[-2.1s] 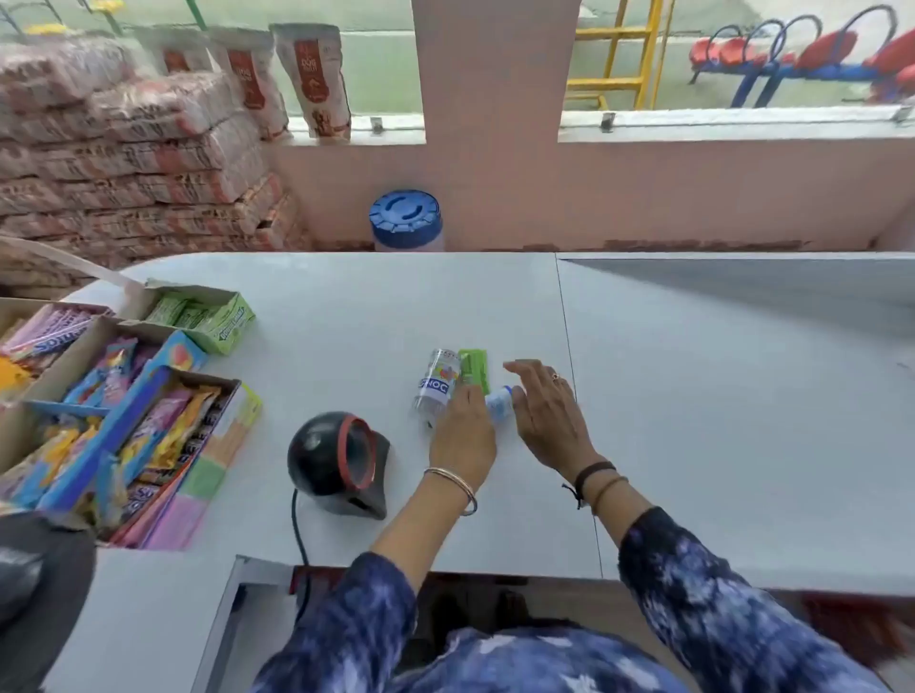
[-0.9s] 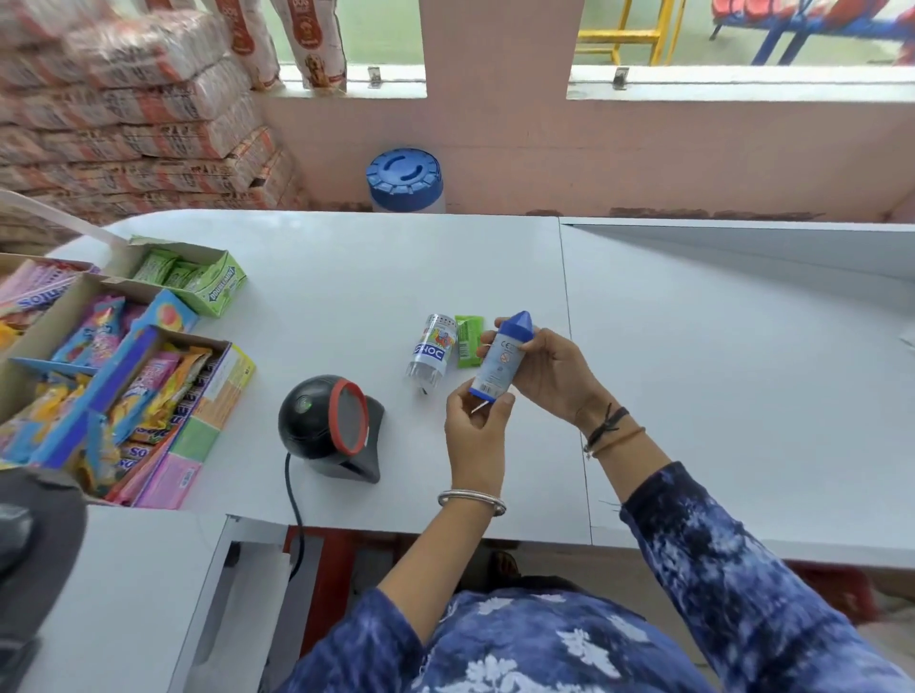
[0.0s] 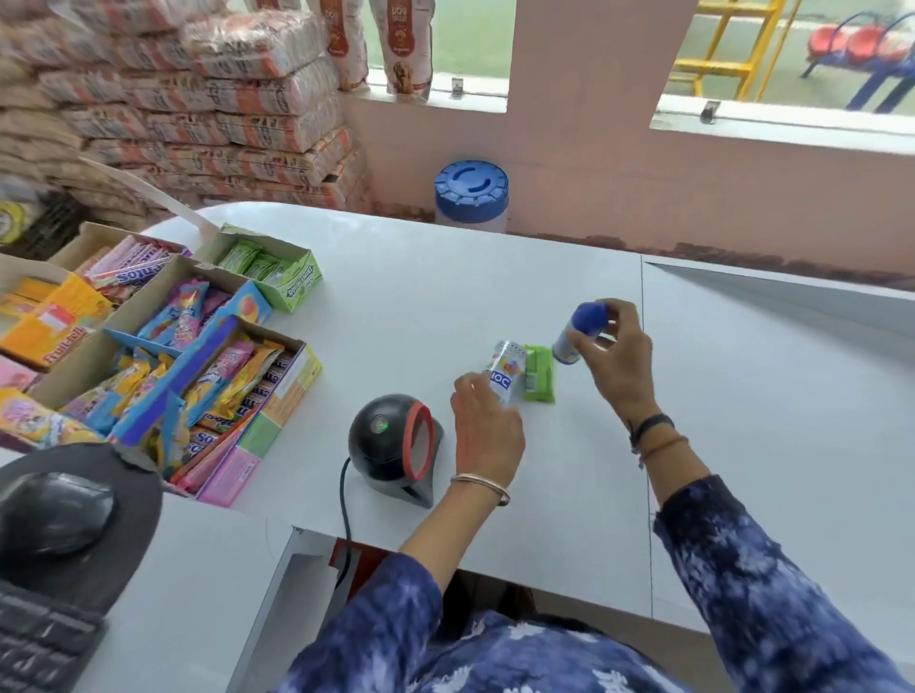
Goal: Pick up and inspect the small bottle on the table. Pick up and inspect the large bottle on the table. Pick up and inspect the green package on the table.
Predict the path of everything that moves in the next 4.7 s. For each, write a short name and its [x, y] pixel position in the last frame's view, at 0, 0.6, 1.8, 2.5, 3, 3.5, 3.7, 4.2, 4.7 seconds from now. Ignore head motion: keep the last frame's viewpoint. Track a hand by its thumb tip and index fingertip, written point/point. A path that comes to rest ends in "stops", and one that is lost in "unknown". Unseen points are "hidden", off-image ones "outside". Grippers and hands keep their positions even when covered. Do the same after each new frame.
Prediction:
small bottle with blue pointed cap: [579, 332] [600, 324] stops
large clear bottle with label: [502, 374] [532, 366] [478, 406] [616, 361] stops
small green package: [539, 373] [539, 373] [539, 373] [541, 371] [542, 386] [575, 393] [525, 411] [500, 433] [622, 435]
left hand: [506, 414]/[491, 385] [543, 327]/[511, 340] [470, 443]/[491, 428] [555, 387]/[510, 386] [531, 397]/[527, 381] [545, 396]/[547, 387] [507, 420]/[517, 409] [489, 432]/[466, 414] [580, 450]/[606, 440]
right hand: [571, 335]/[592, 306] [526, 377]/[524, 340] [465, 418]/[483, 375] [594, 371]/[635, 345] [568, 406]/[589, 393] [603, 404]/[594, 391] [536, 442]/[549, 432] [519, 458]/[509, 432] [658, 444]/[634, 424]

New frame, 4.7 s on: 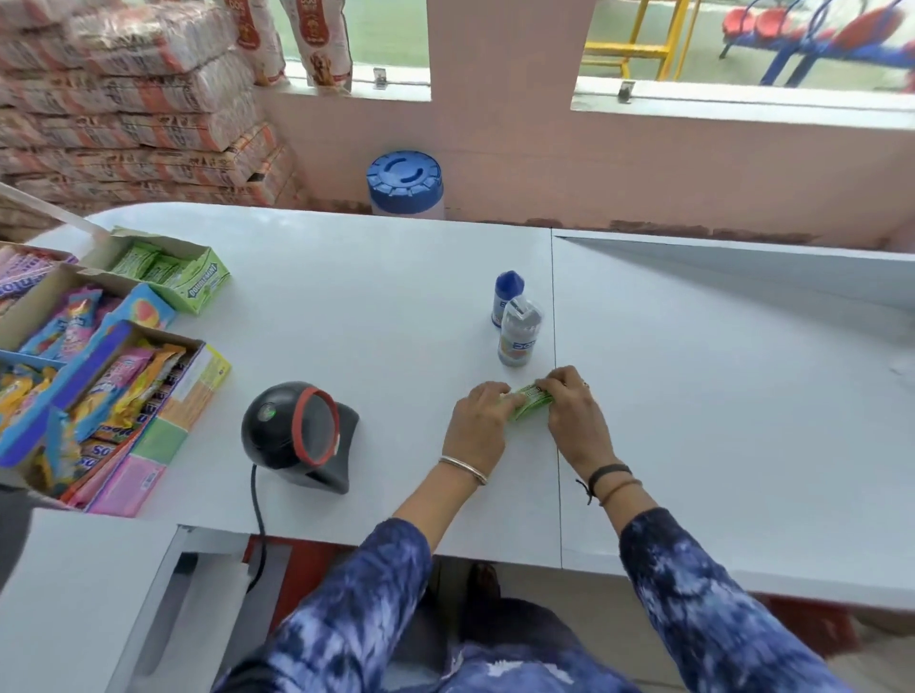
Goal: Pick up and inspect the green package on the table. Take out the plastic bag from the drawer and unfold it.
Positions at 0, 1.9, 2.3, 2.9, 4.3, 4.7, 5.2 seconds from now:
white plastic bag with red print: [204, 617] outside [328, 634] [482, 100] [449, 228] [451, 225] [496, 203]
left hand: [487, 420]/[515, 408] outside [289, 652]/[284, 629] [355, 38]/[353, 50] [414, 213]/[419, 203] [437, 178]/[434, 194] [461, 214]/[435, 189]
right hand: [563, 406]/[542, 390] outside outside/[355, 629] outside [472, 187]/[468, 191] [466, 186]/[473, 195] [535, 114]/[519, 111]

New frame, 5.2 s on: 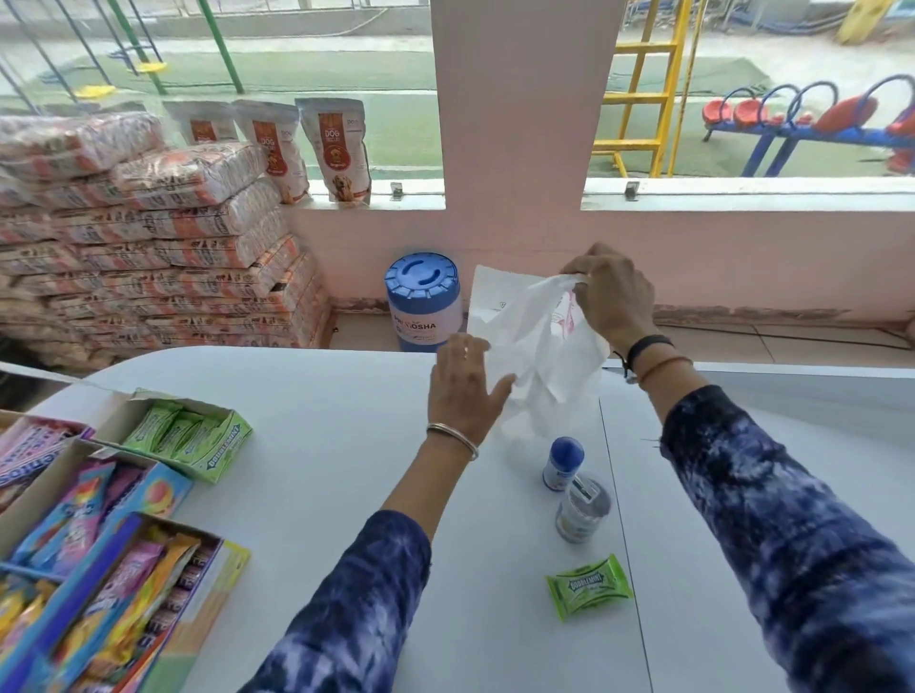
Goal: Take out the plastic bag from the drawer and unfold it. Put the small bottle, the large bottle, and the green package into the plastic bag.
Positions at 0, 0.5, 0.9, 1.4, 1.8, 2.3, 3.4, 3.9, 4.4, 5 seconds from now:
large clear bottle with label: [582, 509] [582, 509] [582, 509] [585, 501] [545, 395] [544, 405] stops
small green package: [589, 587] [589, 587] [589, 587] [589, 587] [589, 587] [589, 587] [588, 588] [558, 465] [509, 451] [513, 464]
white plastic bag with red print: [539, 350] [550, 355] [551, 379] [537, 399] [514, 396] [510, 393] [537, 421] [527, 415] [526, 409] [528, 423]
left hand: [508, 377]/[478, 351] [496, 351]/[495, 366] [513, 391]/[510, 390] [506, 395]/[517, 389] [501, 398]/[506, 397] [498, 397]/[503, 396] [491, 404]/[499, 401] [493, 418]/[496, 417] [484, 421]/[483, 417] [496, 424]/[497, 426]
right hand: [582, 277]/[564, 272] [566, 294]/[573, 274] [578, 378]/[574, 354] [587, 512]/[588, 477] [549, 412]/[560, 375] [542, 437]/[565, 405] [588, 586]/[588, 537] [561, 482]/[579, 472] [526, 437]/[530, 430] [570, 430]/[573, 445]

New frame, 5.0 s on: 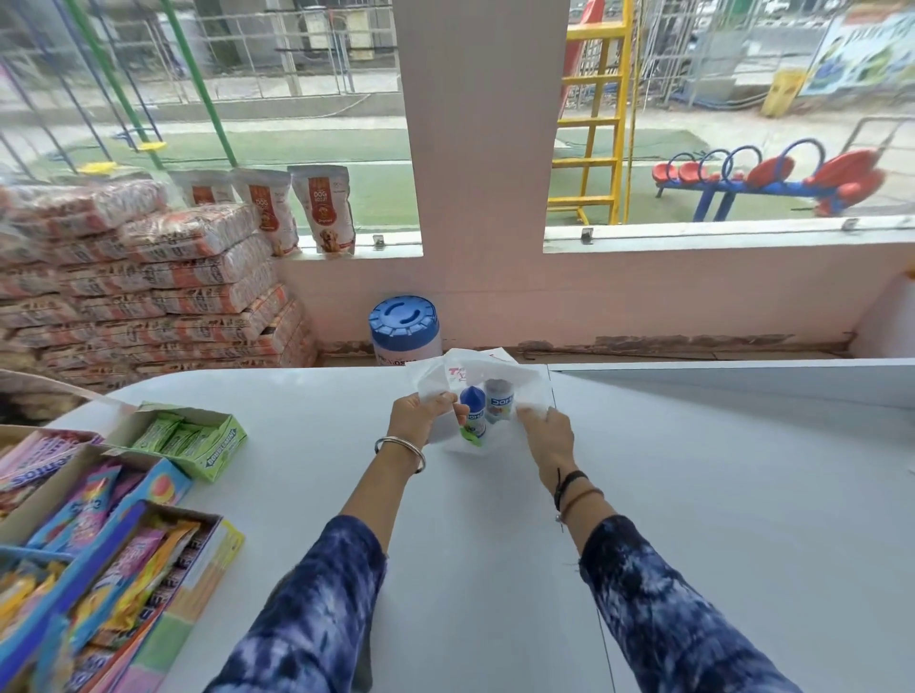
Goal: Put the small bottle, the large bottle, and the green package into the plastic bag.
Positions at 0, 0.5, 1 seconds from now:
white plastic bag with red print: [483, 400] [461, 308] [476, 397]
left hand: [456, 400]/[457, 402] [432, 197]/[437, 204] [455, 397]/[441, 405]
right hand: [519, 406]/[523, 419] [510, 184]/[516, 191] [521, 409]/[527, 406]

